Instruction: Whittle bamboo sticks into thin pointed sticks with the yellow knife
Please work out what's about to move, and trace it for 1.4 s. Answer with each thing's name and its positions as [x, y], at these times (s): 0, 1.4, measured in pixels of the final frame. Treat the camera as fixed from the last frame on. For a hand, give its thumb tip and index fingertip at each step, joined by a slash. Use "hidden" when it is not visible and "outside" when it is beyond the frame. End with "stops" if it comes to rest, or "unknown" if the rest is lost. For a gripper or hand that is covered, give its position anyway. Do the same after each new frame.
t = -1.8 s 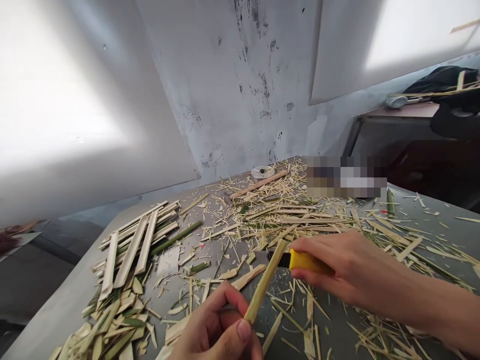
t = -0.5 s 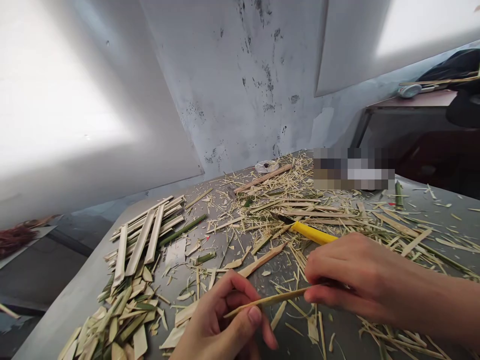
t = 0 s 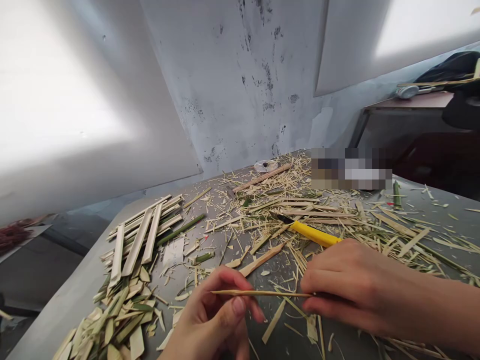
thin green-yellow bamboo stick: [264, 293] [257, 277]
left hand: [242, 297]/[246, 301] [235, 275]/[249, 279]
right hand: [308, 306]/[318, 306] [307, 284]/[285, 280]

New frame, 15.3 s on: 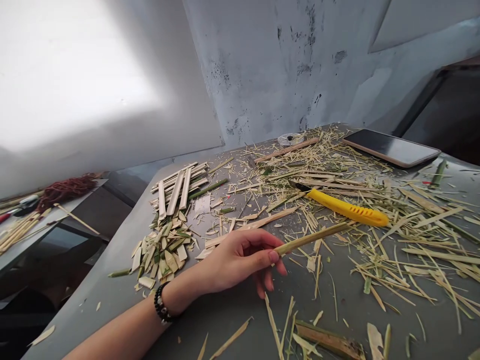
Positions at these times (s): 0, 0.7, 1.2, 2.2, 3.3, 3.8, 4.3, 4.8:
yellow utility knife: [339, 206] [339, 206] [339, 206] [328, 219] hidden [350, 172] [322, 219] [316, 240]
thin green-yellow bamboo stick: [306, 240] [307, 241] [278, 218] [274, 216] [275, 215] [288, 235] [272, 224] [273, 220]
left hand: [286, 256]/[286, 260] [286, 258]/[285, 260] [270, 236]/[269, 238] [269, 231]/[269, 237] [266, 229]/[266, 243] [276, 241]/[272, 260] [272, 238]/[267, 249] [272, 236]/[261, 245]

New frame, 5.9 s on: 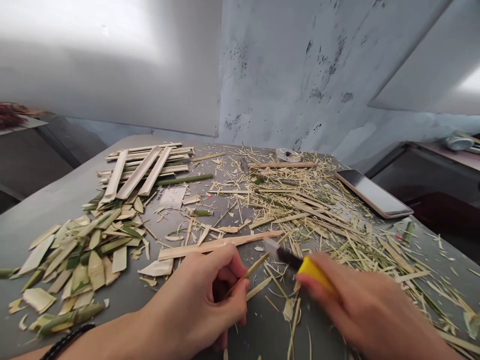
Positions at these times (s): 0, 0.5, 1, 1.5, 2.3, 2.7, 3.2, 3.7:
yellow utility knife: [311, 272] [333, 265] [330, 245] [312, 279] [331, 242] [314, 291] [332, 245] [332, 234]
thin green-yellow bamboo stick: [257, 265] [257, 264] [256, 269] [248, 258] [247, 267] [251, 267] [249, 266] [262, 280]
left hand: [254, 286]/[239, 289] [253, 284]/[240, 288] [252, 286]/[240, 290] [241, 268]/[236, 282] [234, 275]/[236, 289] [232, 272]/[241, 289] [230, 273]/[241, 286] [232, 281]/[245, 298]
right hand: [310, 281]/[316, 279] [320, 275]/[321, 269] [318, 274]/[326, 280] [311, 286]/[317, 294] [317, 267]/[323, 273] [312, 275]/[317, 278] [319, 269]/[325, 277] [321, 247]/[331, 255]

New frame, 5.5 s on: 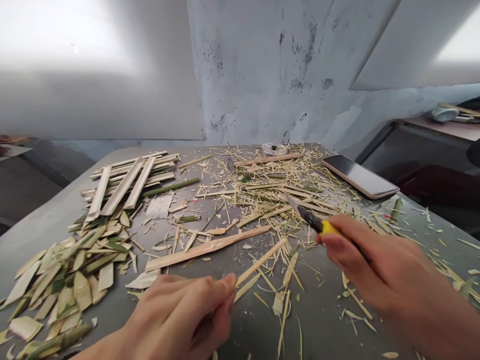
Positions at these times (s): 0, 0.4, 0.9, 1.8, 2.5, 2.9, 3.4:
yellow utility knife: [329, 230] [300, 286] [316, 219] [320, 230] [319, 247] [310, 273] [302, 276]
thin green-yellow bamboo stick: [251, 270] [249, 258] [234, 252] [234, 253] [242, 265] [268, 262] [259, 252]
left hand: [222, 298]/[231, 309] [226, 276]/[229, 280] [208, 268]/[223, 274] [220, 265]/[226, 271] [230, 272]/[231, 279] [240, 271]/[240, 293] [236, 281]/[237, 306]
right hand: [323, 239]/[336, 260] [295, 298]/[293, 295] [308, 226]/[320, 240] [311, 242]/[322, 257] [311, 257]/[317, 265] [303, 294]/[309, 278] [297, 296]/[301, 272]

